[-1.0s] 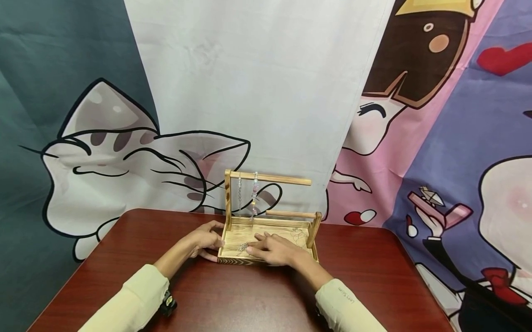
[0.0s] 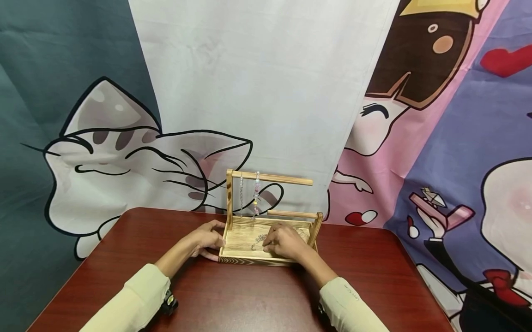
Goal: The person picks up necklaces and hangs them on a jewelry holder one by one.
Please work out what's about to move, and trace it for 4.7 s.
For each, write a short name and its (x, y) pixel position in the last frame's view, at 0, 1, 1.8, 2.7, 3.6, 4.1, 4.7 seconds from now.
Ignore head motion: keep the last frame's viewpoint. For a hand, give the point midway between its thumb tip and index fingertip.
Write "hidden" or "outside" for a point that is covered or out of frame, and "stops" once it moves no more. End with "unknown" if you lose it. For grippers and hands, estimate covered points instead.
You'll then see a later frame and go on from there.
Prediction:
silver chain necklace with pendant: (259, 242) (264, 239) (265, 240) (268, 239) (276, 236) (281, 226) (288, 218)
right hand: (263, 250) (271, 240) (269, 237) (267, 230) (280, 211) (286, 198) (295, 185)

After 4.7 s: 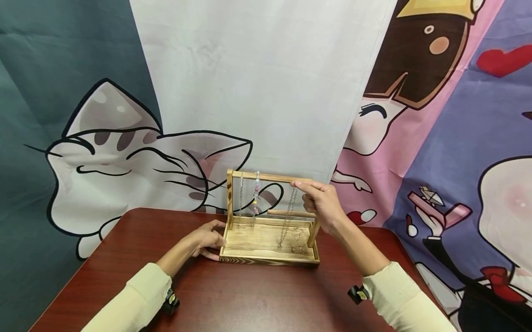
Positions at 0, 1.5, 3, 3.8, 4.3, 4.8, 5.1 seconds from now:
silver chain necklace with pendant: (288, 217) (312, 186) (310, 185) (298, 191) (288, 195) (278, 199) (272, 201)
right hand: (294, 184) (323, 144) (320, 144) (304, 156) (292, 161) (281, 169) (273, 173)

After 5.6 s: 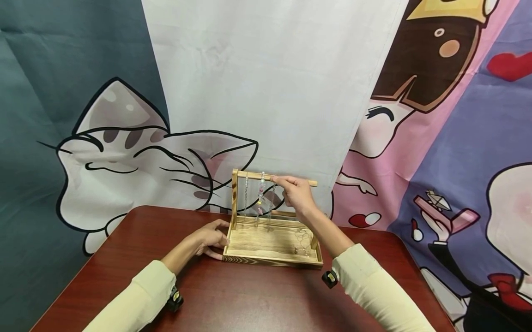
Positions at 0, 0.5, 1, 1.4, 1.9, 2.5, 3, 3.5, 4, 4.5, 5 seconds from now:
thin gold chain with small charms: (302, 250) (302, 250) (302, 250) (302, 250) (302, 250) hidden hidden hidden hidden hidden (268, 239)
right hand: (272, 180) (275, 190) (280, 193) (282, 201) (283, 213) (285, 231) (281, 248) (286, 262) (277, 264) (259, 247) (270, 238)

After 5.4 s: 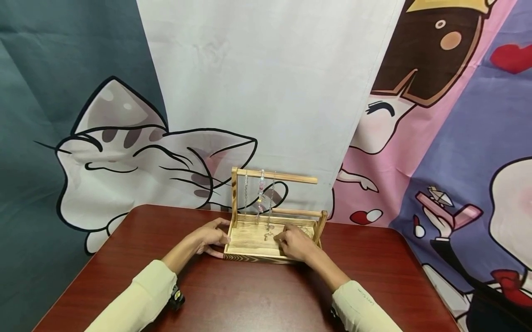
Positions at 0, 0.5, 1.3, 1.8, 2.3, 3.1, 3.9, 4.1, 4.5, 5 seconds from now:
thin gold chain with small charms: (269, 237) (269, 237) (268, 237) (270, 238) (272, 240) (275, 238) (276, 235) (278, 235) (282, 233) (291, 224)
right hand: (276, 241) (277, 241) (277, 248) (280, 235) (273, 237) (277, 231) (279, 226) (278, 226) (283, 219) (293, 207)

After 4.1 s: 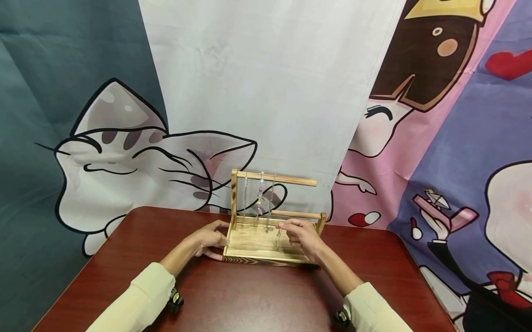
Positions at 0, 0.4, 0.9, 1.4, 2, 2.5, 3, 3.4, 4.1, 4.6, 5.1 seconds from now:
thin gold chain with small charms: (278, 237) (281, 235) (290, 226) (299, 207) (314, 192) (320, 185) (315, 188) (311, 190) (297, 195) (288, 196) (283, 196)
right hand: (278, 228) (283, 221) (293, 209) (302, 191) (318, 171) (327, 163) (318, 167) (312, 172) (298, 177) (288, 178) (282, 181)

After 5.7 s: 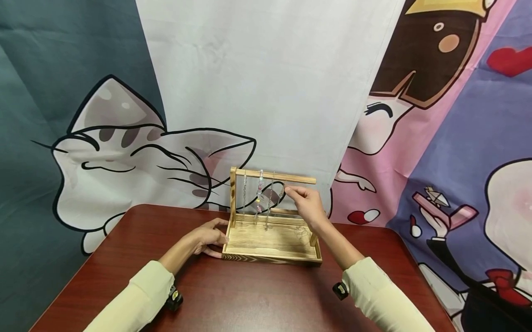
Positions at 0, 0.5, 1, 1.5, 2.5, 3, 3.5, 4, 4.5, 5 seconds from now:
fine pale chain necklace: (301, 232) (301, 232) hidden hidden hidden (290, 232) (269, 235) (264, 237) (268, 239) (269, 239)
right hand: (284, 188) (285, 203) (278, 223) (279, 231) (283, 237) (273, 240) (250, 250) (267, 238) (282, 240) (289, 246)

